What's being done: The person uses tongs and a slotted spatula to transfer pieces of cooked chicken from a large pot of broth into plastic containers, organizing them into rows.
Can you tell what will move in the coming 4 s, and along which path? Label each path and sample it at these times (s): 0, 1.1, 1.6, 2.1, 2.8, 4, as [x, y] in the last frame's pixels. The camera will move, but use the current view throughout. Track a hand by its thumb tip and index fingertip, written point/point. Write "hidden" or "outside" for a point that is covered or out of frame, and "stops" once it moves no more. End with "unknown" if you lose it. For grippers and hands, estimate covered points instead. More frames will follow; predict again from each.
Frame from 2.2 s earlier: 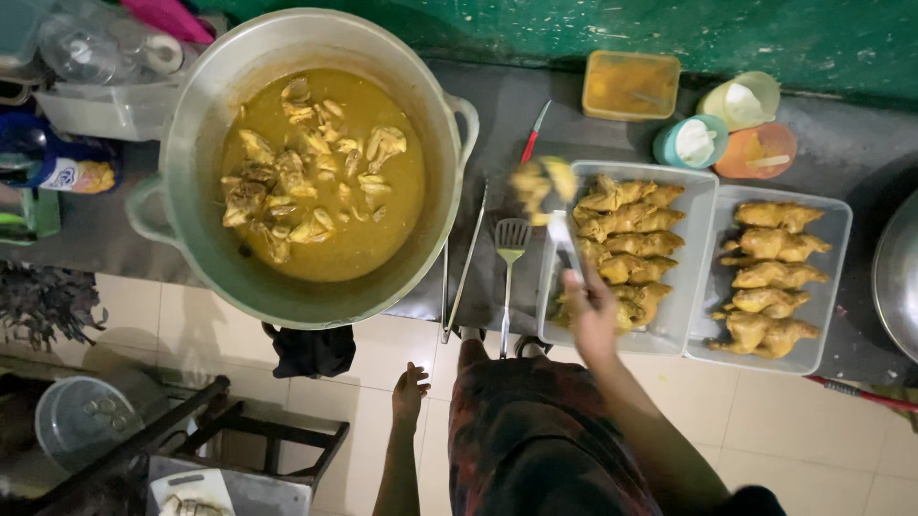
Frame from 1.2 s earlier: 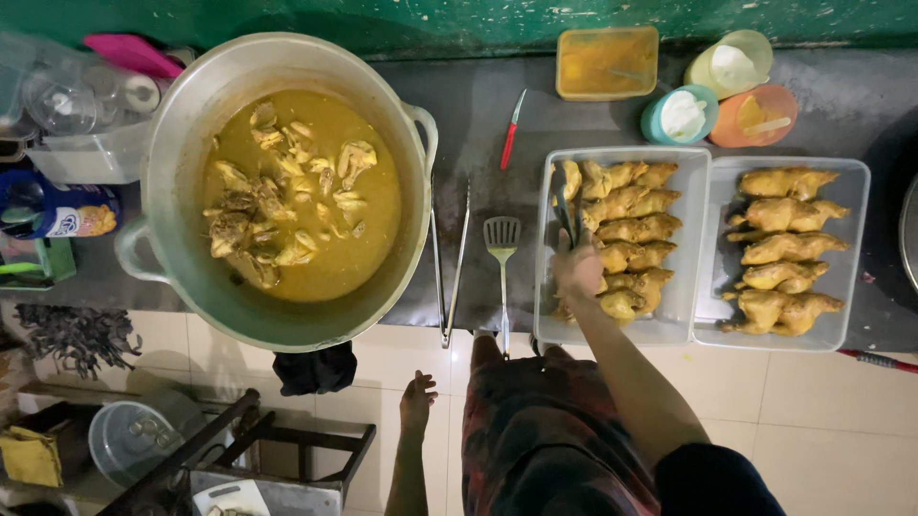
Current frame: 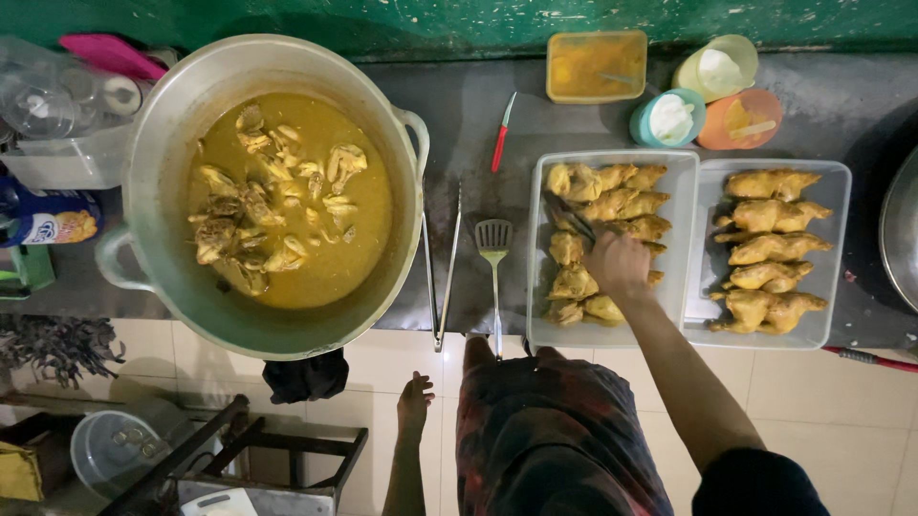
metal tongs with dark green tips: [574, 222] [591, 222] [622, 242] [465, 195] [333, 166] [271, 129]
cooked yellow chicken piece: [344, 165] [344, 165] [344, 165] [344, 165] [344, 165] [262, 119]
left hand: [414, 373]/[430, 379] [415, 375]/[430, 381] [404, 373]/[419, 378] [376, 402]/[387, 406] [329, 402]/[346, 406] [319, 400]/[337, 403]
right hand: [582, 238]/[601, 247] [596, 237]/[600, 243] [642, 268]/[627, 271] [496, 237]/[504, 194] [340, 166]/[365, 178] [280, 128]/[289, 145]

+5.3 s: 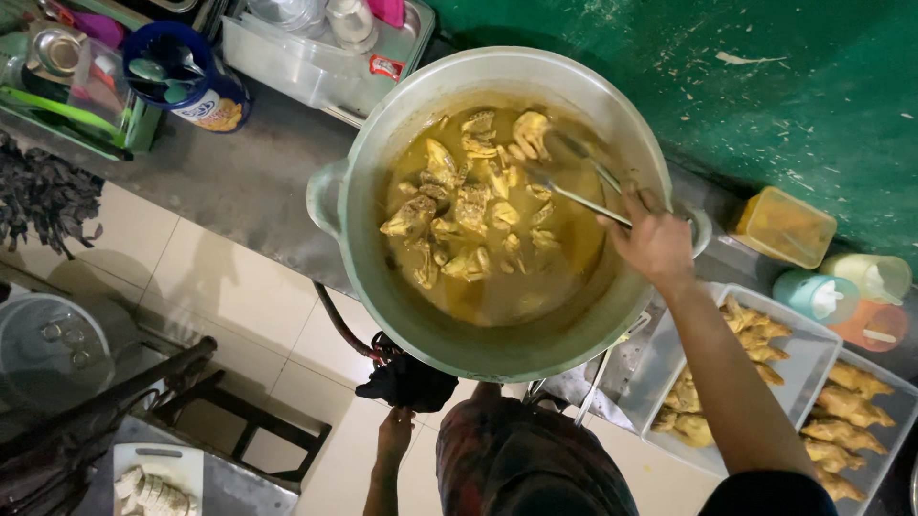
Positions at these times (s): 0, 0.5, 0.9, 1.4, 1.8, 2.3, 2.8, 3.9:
metal tongs with dark green tips: [585, 183] [551, 168] [543, 166] [524, 159] [530, 141] [516, 142] [620, 245] [630, 340]
cooked yellow chicken piece: [529, 135] [505, 115] [503, 127] [496, 120] [495, 102] [473, 95] [573, 193] [610, 273]
left hand: [405, 407]/[412, 415] [396, 409]/[402, 414] [398, 405]/[407, 413] [372, 410]/[378, 416] [381, 416]/[387, 423] [383, 414]/[389, 421] [394, 415]/[398, 422] [442, 424]/[442, 430]
right hand: [602, 217]/[626, 186] [573, 199]/[591, 179] [555, 206]/[576, 172] [538, 184]/[560, 171] [553, 163]/[558, 187] [551, 173]/[542, 188] [654, 268]/[607, 263] [640, 382]/[664, 351]

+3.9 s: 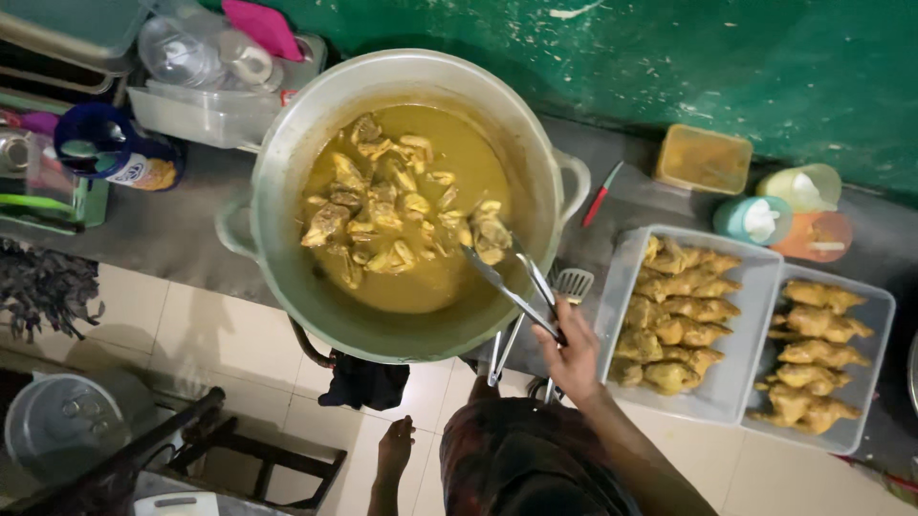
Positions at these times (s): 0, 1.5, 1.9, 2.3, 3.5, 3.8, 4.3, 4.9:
metal tongs with dark green tips: [522, 291] [466, 316] [453, 328] [448, 332] [595, 334] [644, 332] [664, 314] [672, 298]
green slotted spatula: [565, 315] [565, 315] [565, 315] [564, 328] [682, 338] [738, 338] [711, 350] [733, 369]
cooked yellow chicken piece: [489, 232] [447, 265] [435, 272] [447, 283] [627, 285] [690, 303] [716, 317] [725, 308]
left hand: [407, 417]/[412, 424] [503, 349]/[487, 341] [484, 352]/[470, 343] [467, 365]/[456, 352] [600, 359]/[594, 347] [646, 356]/[624, 333] [665, 333]/[641, 305] [675, 326]/[638, 280]
right hand: [538, 329]/[556, 295] [488, 372]/[472, 359] [470, 380]/[471, 355] [539, 379]/[556, 381] [740, 430]/[742, 463] [824, 415]/[855, 463] [767, 417]/[760, 448] [799, 441]/[791, 463]

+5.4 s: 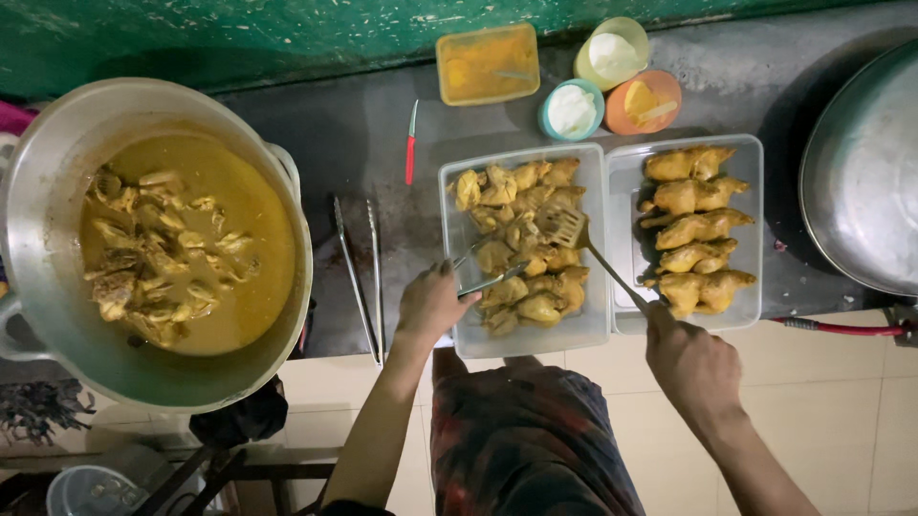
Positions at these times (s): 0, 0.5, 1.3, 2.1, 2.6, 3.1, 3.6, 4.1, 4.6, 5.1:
metal tongs with dark green tips: [480, 269] [495, 272] [489, 268] [518, 270] [491, 289] [493, 292] [447, 308] [473, 314] [494, 303] [505, 280]
green slotted spatula: [600, 262] [607, 272] [606, 271] [583, 262] [593, 258] [610, 245] [650, 292] [565, 282] [568, 280] [577, 268]
cooked yellow chicken piece: [528, 234] [532, 234] [531, 236] [525, 235] [505, 248] [505, 248] [505, 248] [505, 248] [505, 249] [507, 240]
left hand: [481, 295]/[448, 267] [511, 284]/[479, 302] [487, 292]/[462, 285] [525, 297]/[497, 279] [503, 313]/[478, 325] [502, 316]/[476, 323] [452, 339]/[452, 337] [480, 333]/[466, 350] [498, 327]/[479, 325] [509, 310]/[489, 309]
right hand: [653, 316]/[659, 325] [656, 333]/[658, 324] [653, 329]/[650, 325] [634, 316]/[629, 311] [645, 298]/[645, 295] [660, 316]/[654, 319] [677, 366]/[669, 383] [615, 349]/[609, 321] [617, 336]/[610, 315] [628, 315]/[626, 308]

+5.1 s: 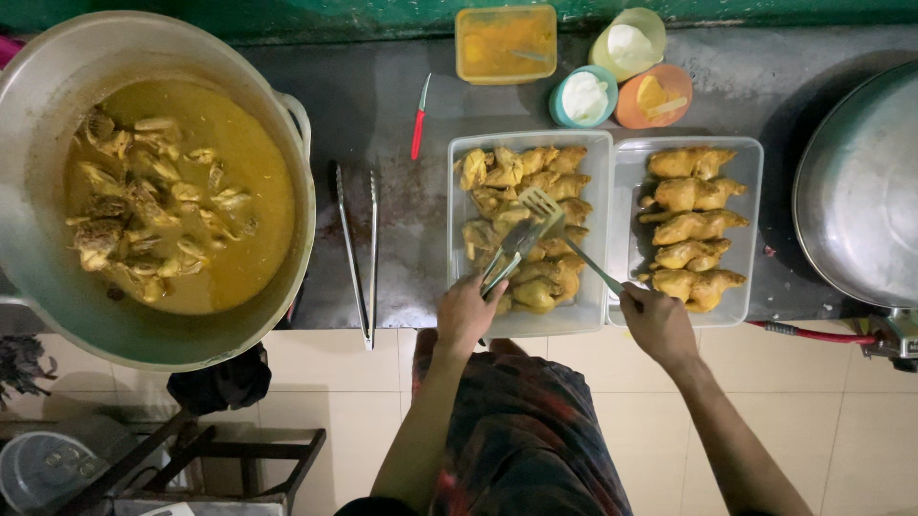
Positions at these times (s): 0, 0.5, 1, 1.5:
metal tongs with dark green tips: [506, 257] [492, 251] [464, 264] [456, 276]
green slotted spatula: [578, 251] [540, 261] [517, 261] [523, 250]
cooked yellow chicken piece: [509, 219] [483, 222] [479, 207] [476, 205]
left hand: [509, 286]/[487, 285] [491, 276]/[464, 263] [463, 296]/[433, 294] [459, 305]/[426, 298]
right hand: [624, 301]/[622, 295] [588, 305]/[586, 295] [543, 313]/[542, 303] [560, 302]/[561, 290]

